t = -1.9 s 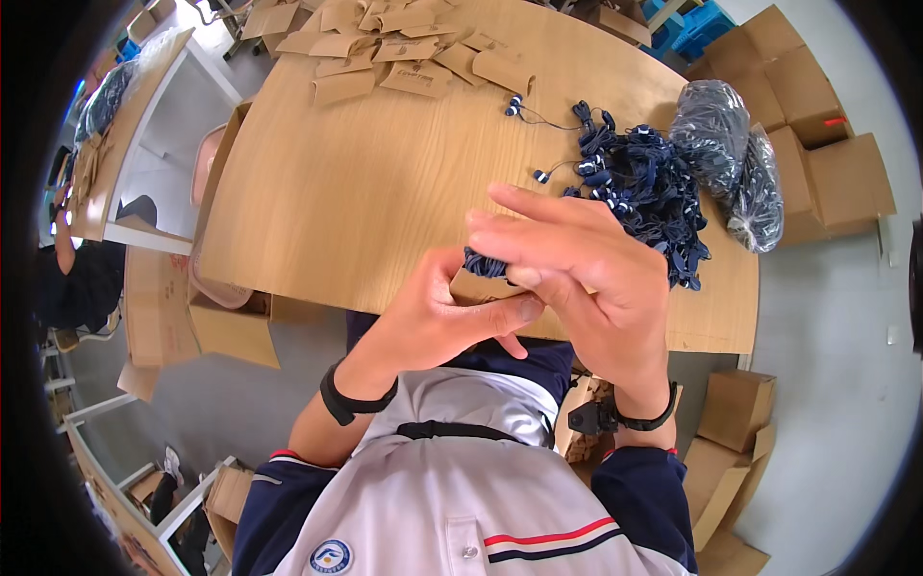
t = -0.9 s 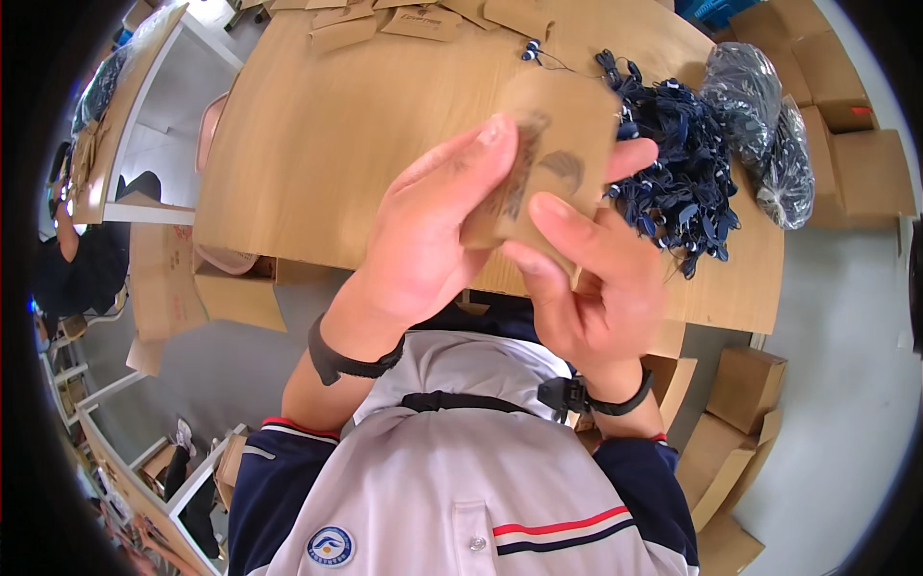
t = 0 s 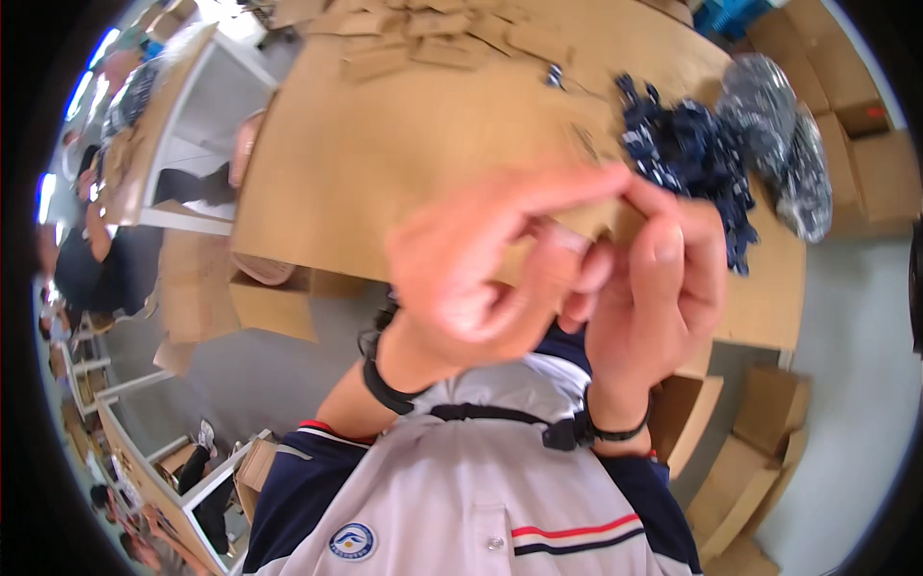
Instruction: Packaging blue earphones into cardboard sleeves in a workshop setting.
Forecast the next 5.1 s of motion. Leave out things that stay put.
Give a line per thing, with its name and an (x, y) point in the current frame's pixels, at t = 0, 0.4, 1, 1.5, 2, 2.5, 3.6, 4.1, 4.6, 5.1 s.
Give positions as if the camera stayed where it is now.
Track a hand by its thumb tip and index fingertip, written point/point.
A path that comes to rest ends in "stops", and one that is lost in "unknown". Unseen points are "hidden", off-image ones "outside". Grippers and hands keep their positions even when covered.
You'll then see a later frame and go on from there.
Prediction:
brown cardboard sleeve: (584, 187) (626, 210) (625, 190) (648, 216) (585, 267) (616, 255) (620, 265) (656, 245) (636, 223) (599, 394)
left hand: (551, 222)/(598, 173) (620, 250)/(645, 216) (611, 240)/(638, 205) (640, 261)/(657, 220) (581, 237)/(541, 217) (599, 261)/(588, 219) (590, 281)/(640, 215) (652, 239)/(657, 235) (616, 221)/(630, 199) (616, 349)/(639, 351)
right hand: (660, 230)/(629, 194) (693, 258)/(671, 224) (677, 254)/(633, 207) (686, 284)/(667, 242) (580, 292)/(524, 214) (545, 263)/(569, 204) (647, 239)/(638, 217) (668, 263)/(683, 247) (676, 258)/(680, 223) (583, 433)/(565, 386)

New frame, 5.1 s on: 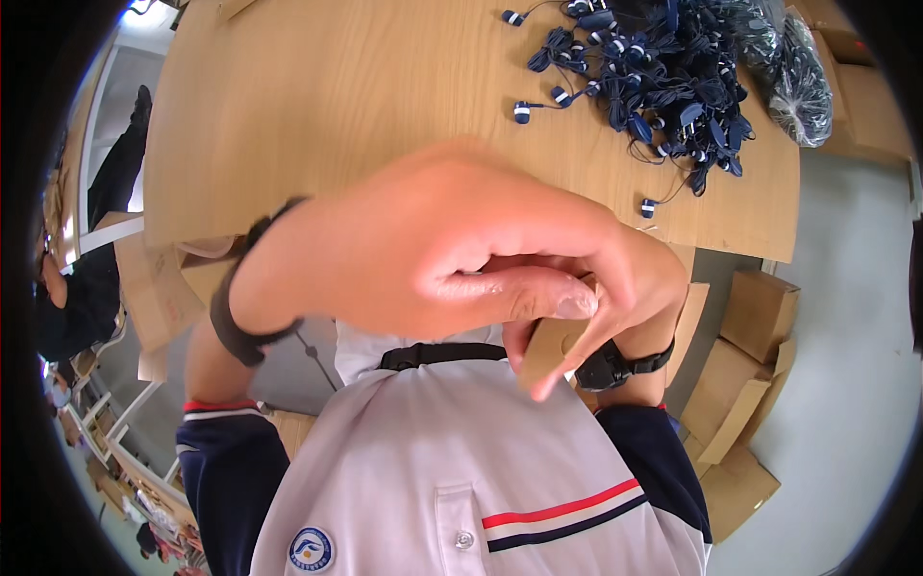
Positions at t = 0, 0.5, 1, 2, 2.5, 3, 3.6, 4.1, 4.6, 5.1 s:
brown cardboard sleeve: (557, 340) (618, 142) (591, 127) hidden hidden hidden hidden hidden hidden hidden
brown cardboard sleeve: outside outside outside outside outside outside outside outside (269, 9) (501, 50)
left hand: (572, 273)/(610, 273) (565, 155)/(580, 120) (570, 117)/(579, 77) (587, 573)/outside (365, 421)/(377, 432) (686, 51)/outside unknown
right hand: (543, 392)/(510, 325) (665, 138)/(603, 79) (611, 142)/(632, 94) (732, 206)/(722, 205) (614, 6)/outside unknown

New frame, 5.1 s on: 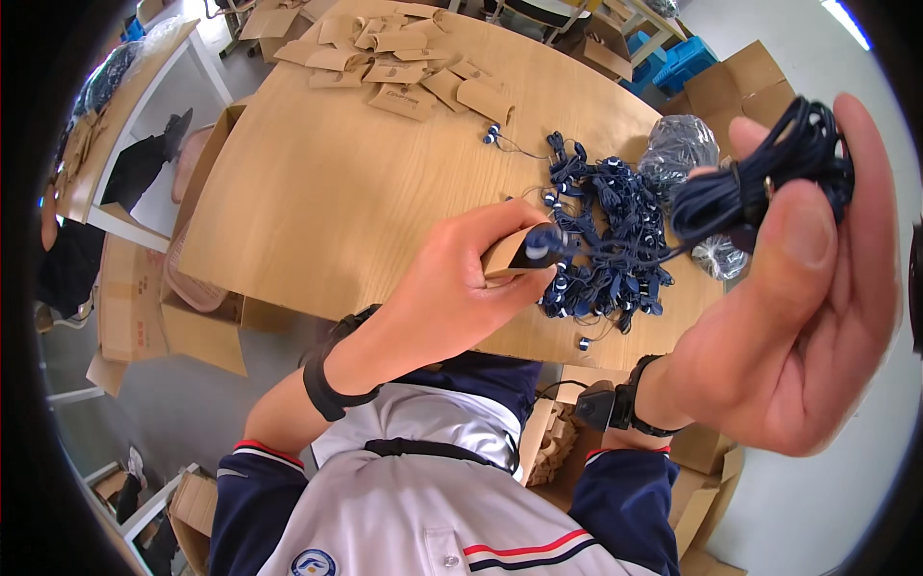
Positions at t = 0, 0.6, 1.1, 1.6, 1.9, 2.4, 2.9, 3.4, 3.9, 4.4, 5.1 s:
blue coiled earphones: (761, 180) (544, 256) (473, 262) hidden hidden hidden hidden hidden hidden hidden hidden
brown cardboard sleeve: (516, 253) (490, 282) (469, 282) (446, 318) (425, 263) (534, 228) (559, 262) (548, 308) (549, 368) (563, 252) (551, 287)
left hand: (546, 274)/(542, 246) (545, 306)/(550, 272) (510, 306)/(517, 282) (476, 336)/(483, 318) (448, 263)/(481, 256) (490, 251)/(496, 201) (495, 324)/(522, 328) (516, 302)/(494, 291) (549, 353)/(542, 275) (553, 302)/(542, 331) (535, 275)/(546, 228)
right hand: (841, 173)/(840, 109) (563, 250)/(553, 206) (497, 300)/(483, 257) (467, 324)/(446, 291) (489, 312)/(508, 261) (510, 303)/(543, 269) (559, 292)/(524, 208) (503, 313)/(490, 278) (491, 350)/(500, 313) (543, 299)/(561, 241) (555, 284)/(561, 264)

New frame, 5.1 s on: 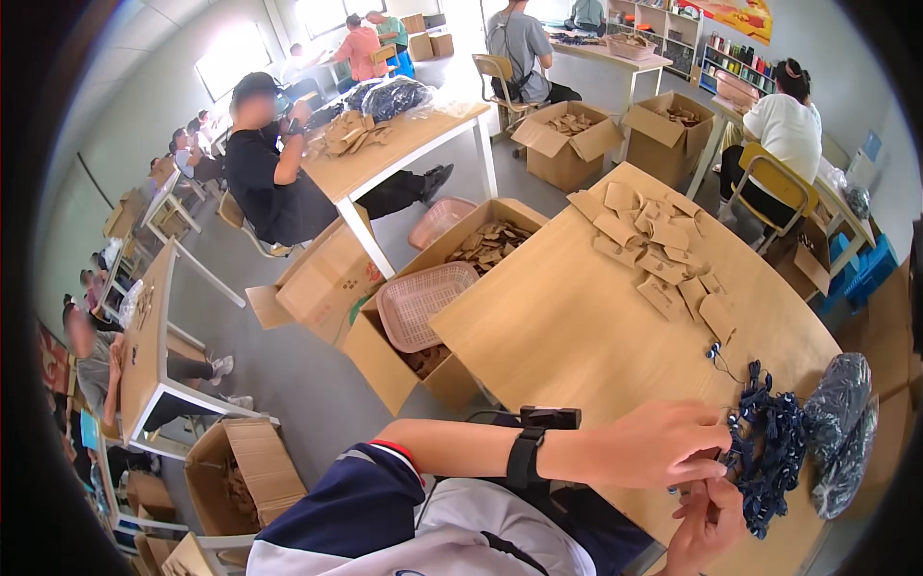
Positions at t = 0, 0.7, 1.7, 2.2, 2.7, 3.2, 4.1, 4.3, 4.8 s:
brown cardboard sleeve: (707, 487) (732, 444) (693, 520) (700, 482) outside hidden hidden hidden hidden
left hand: (702, 474)/(726, 444) (701, 452)/(715, 434) (681, 506)/(676, 510) (691, 491)/(704, 474) (665, 498)/(681, 458) (624, 457)/(636, 435) (794, 462)/(799, 446) (812, 443)/(811, 437) (790, 432)/(804, 403)
right hand: (709, 486)/(720, 473) (720, 468)/(738, 452) (694, 532)/(663, 520) (715, 505)/(714, 479) outside (749, 509)/(748, 509) (848, 444)/(859, 421) (845, 465)/(855, 445) (809, 440)/(822, 428)

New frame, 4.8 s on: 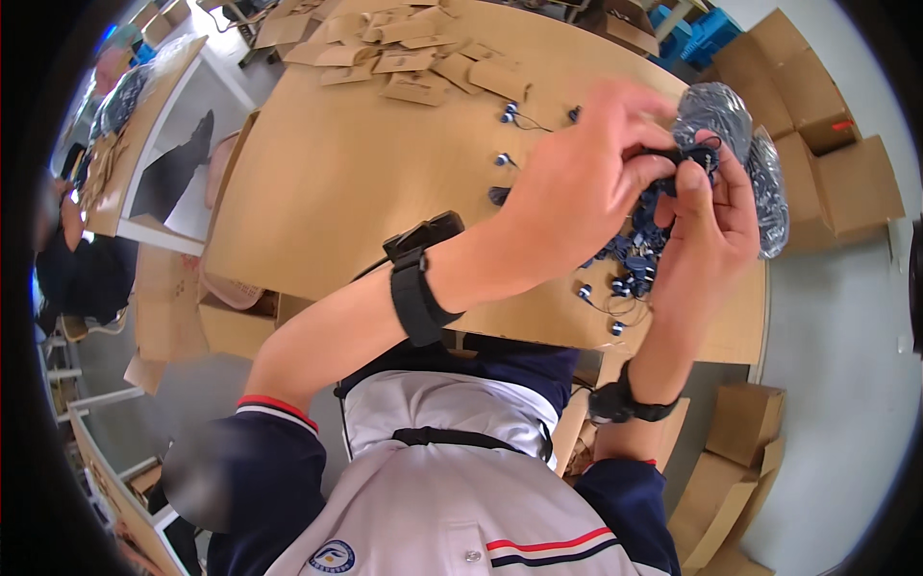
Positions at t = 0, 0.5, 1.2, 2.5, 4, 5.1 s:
blue coiled earphones: (689, 160) (717, 113) (780, 73) (461, 281) hidden hidden
brown cardboard sleeve: (415, 89) (419, 91) (460, 121) (465, 296) (516, 209) (576, 331)
left hand: (652, 155)/(652, 112) (399, 94)/(422, 69) (465, 149)/(483, 108) (512, 326)/(525, 296) (496, 251)/(509, 215) (545, 310)/(538, 233)
right hand: (691, 161)/(703, 145) (714, 111)/(721, 86) (802, 76)/(816, 60) (483, 318)/(472, 260) (623, 259)/(557, 209) (500, 314)/(512, 272)

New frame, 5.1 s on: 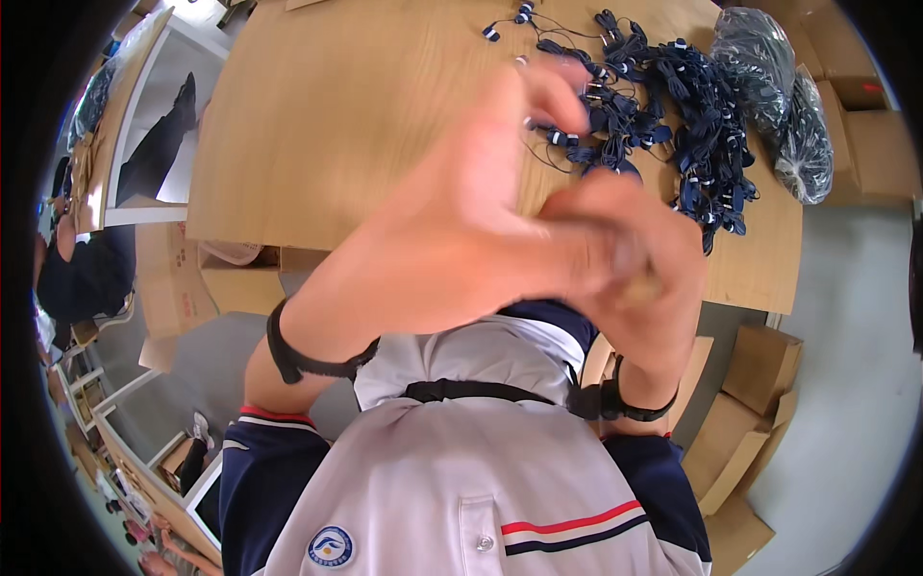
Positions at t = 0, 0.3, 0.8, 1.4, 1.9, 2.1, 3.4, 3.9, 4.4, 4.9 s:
brown cardboard sleeve: (635, 274) hidden hidden hidden (635, 91) (629, 97) (624, 323) hidden hidden hidden
left hand: (598, 245)/(581, 136) (590, 262)/(621, 165) (632, 251)/(671, 199) (654, 172)/(647, 158) (608, 149)/(636, 113) (608, 147)/(616, 119) (600, 355)/(667, 271) (466, 228)/(460, 110) (474, 248)/(477, 147) (629, 165)/(654, 51)
right hand: (530, 248)/(546, 190) (605, 215)/(599, 152) (649, 194)/(651, 148) (658, 198)/(657, 177) (631, 189)/(672, 146) (664, 192)/(695, 137) (613, 351)/(570, 230) (699, 369)/(723, 379) (612, 196)/(590, 172) (819, 90)/(818, 60)

